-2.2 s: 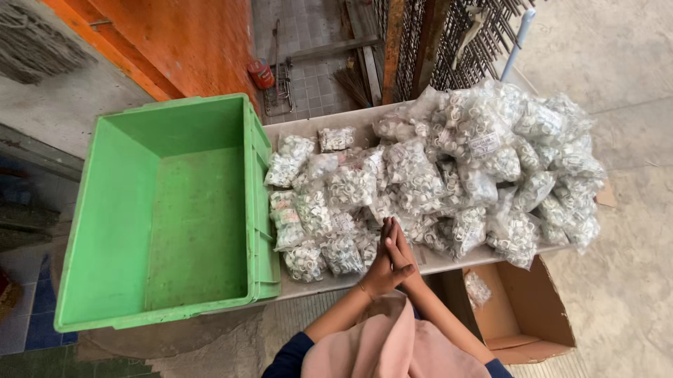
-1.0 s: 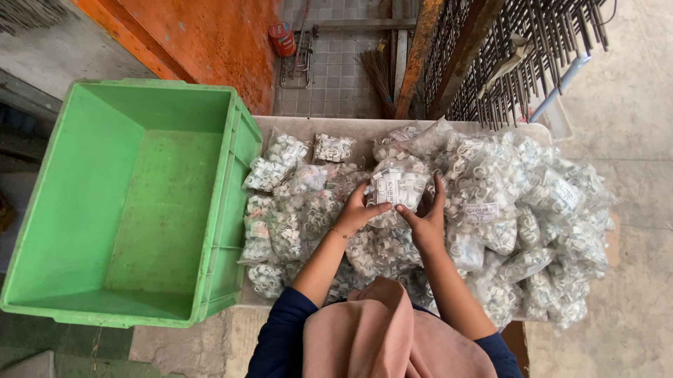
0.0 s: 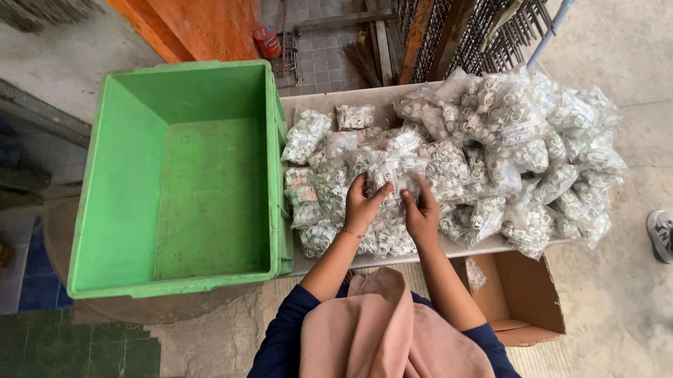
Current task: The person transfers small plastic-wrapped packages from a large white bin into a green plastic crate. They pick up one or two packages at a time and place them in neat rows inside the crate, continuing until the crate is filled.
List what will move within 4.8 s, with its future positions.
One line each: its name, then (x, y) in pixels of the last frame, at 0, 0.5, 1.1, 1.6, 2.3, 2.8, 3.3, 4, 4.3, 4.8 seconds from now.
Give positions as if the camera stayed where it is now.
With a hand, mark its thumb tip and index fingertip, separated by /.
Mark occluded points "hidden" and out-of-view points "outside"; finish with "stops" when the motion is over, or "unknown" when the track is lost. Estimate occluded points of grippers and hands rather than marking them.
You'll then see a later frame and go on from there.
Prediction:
small clear bag of white clips: (391, 176) (326, 165) (156, 150) (161, 147) (168, 134) (173, 138) (176, 138) (180, 142) stops
left hand: (398, 183)/(383, 172) (325, 184)/(304, 161) (147, 160)/(125, 140) (152, 147)/(139, 137) (164, 153)/(158, 130) (173, 156)/(164, 138) (189, 172)/(166, 137) (177, 160)/(148, 121) (210, 141)/(200, 88) (349, 195)/(363, 146)
right hand: (405, 190)/(427, 166) (330, 193)/(350, 152) (138, 165)/(143, 130) (142, 146)/(152, 128) (158, 146)/(158, 125) (162, 153)/(160, 131) (165, 152)/(160, 132) (159, 142)/(151, 116) (212, 134)/(193, 89) (347, 186)/(352, 144)

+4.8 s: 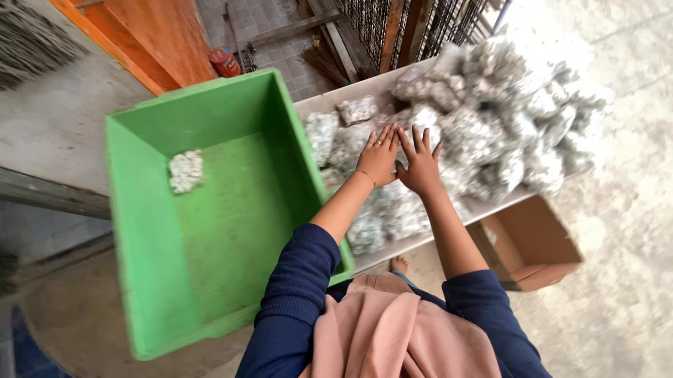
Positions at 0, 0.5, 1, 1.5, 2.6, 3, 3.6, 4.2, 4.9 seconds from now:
small clear bag of white clips: (402, 152) (402, 152) (414, 139) (424, 149) (426, 161) (376, 161) (255, 171) (227, 186) (221, 168)
left hand: (400, 174)/(405, 123) (420, 172)/(425, 131) (428, 134)/(418, 123) (450, 142)/(436, 139) (453, 159)/(437, 155) (381, 153)/(368, 172) (233, 159)/(230, 167) (203, 183)/(185, 179) (218, 198)/(200, 176)
right hand: (395, 166)/(396, 123) (427, 172)/(423, 130) (442, 143)/(452, 114) (440, 153)/(444, 140) (443, 146)/(447, 137) (379, 154)/(386, 127) (234, 175)/(248, 134) (198, 176)/(223, 154) (201, 188)/(185, 174)

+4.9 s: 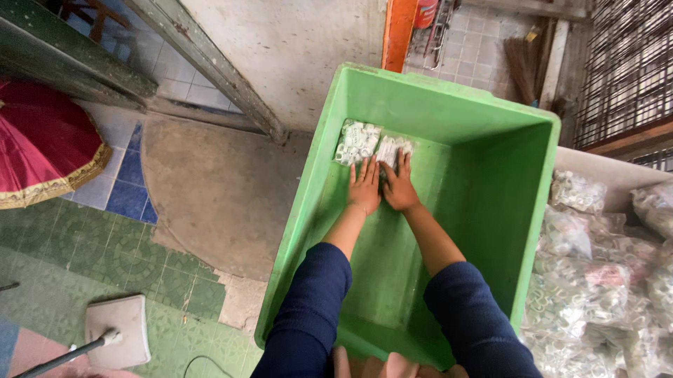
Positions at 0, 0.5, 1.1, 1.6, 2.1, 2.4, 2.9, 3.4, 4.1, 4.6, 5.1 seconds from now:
left hand: (384, 194)/(382, 160) (382, 190)/(379, 151) (390, 192)/(386, 148) (394, 197)/(391, 144) (392, 199)/(393, 148) (400, 200)/(395, 149) (468, 192)/(488, 152) outside outside outside outside
right hand: (379, 180)/(374, 155) (380, 168)/(385, 138) (386, 167)/(392, 136) (387, 169)/(390, 138) (388, 176)/(389, 144) (394, 177)/(393, 145) (465, 191)/(477, 140) outside outside outside outside

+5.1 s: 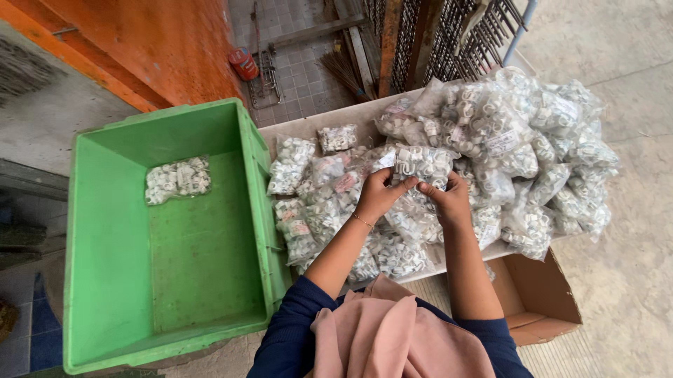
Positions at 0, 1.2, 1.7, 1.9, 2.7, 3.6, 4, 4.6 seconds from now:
small clear bag of white clips: (423, 167) (164, 191) (166, 188) (189, 186) (196, 163) stops
left hand: (421, 184)/(411, 181) (148, 190)/(151, 191) (148, 184)/(146, 184) (172, 186)/(161, 176) (197, 183)/(192, 159) (197, 191)/(190, 158) (185, 183)/(183, 156) (194, 192)/(185, 158)
right hand: (412, 185)/(426, 169) (172, 176)/(183, 163) (162, 174)/(180, 171) (190, 170)/(210, 166) (186, 181)/(186, 159) (184, 178)/(187, 155) (180, 177)/(180, 153) (178, 176)/(176, 153)

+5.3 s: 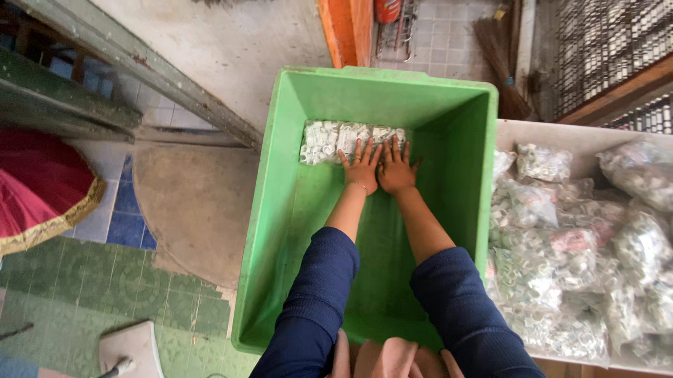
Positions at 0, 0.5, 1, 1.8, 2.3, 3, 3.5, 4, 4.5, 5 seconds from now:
left hand: (374, 180)/(385, 140) (421, 175)/(456, 129) (644, 282)/outside outside outside outside outside outside outside outside
right hand: (373, 162)/(381, 132) (429, 165)/(446, 125) (659, 282)/outside outside outside outside outside outside outside outside

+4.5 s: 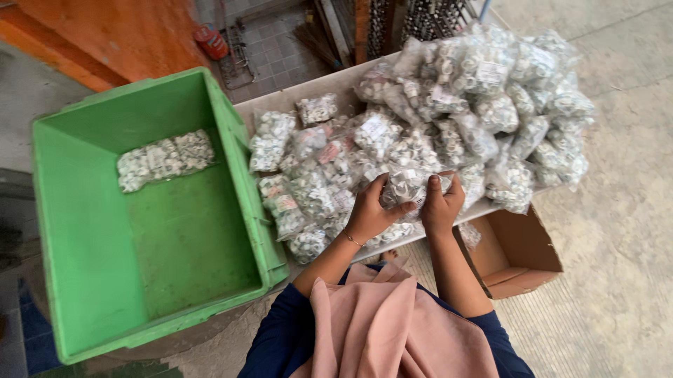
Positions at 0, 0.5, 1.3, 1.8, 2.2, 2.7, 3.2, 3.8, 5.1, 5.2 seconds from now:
labelled clear bag of white clips: (410, 189) (351, 227) (315, 222) (271, 238) (215, 212) (113, 215) (86, 188) (163, 167) (187, 139) (187, 138)
left hand: (417, 203)/(402, 188) (358, 237)/(344, 209) (307, 242)/(301, 218) (271, 250)/(253, 219) (196, 223)/(189, 209) (83, 204)/(83, 196) (61, 173)/(78, 185) (157, 164)/(162, 164) (188, 165)/(180, 142) (187, 164)/(179, 141)
right hand: (435, 174)/(432, 183) (348, 212)/(366, 205) (317, 229)/(333, 203) (302, 257)/(295, 192) (224, 235)/(228, 196) (113, 200)/(121, 184) (82, 171)/(97, 156) (157, 167)/(161, 147) (177, 163)/(172, 143) (180, 162)/(173, 143)

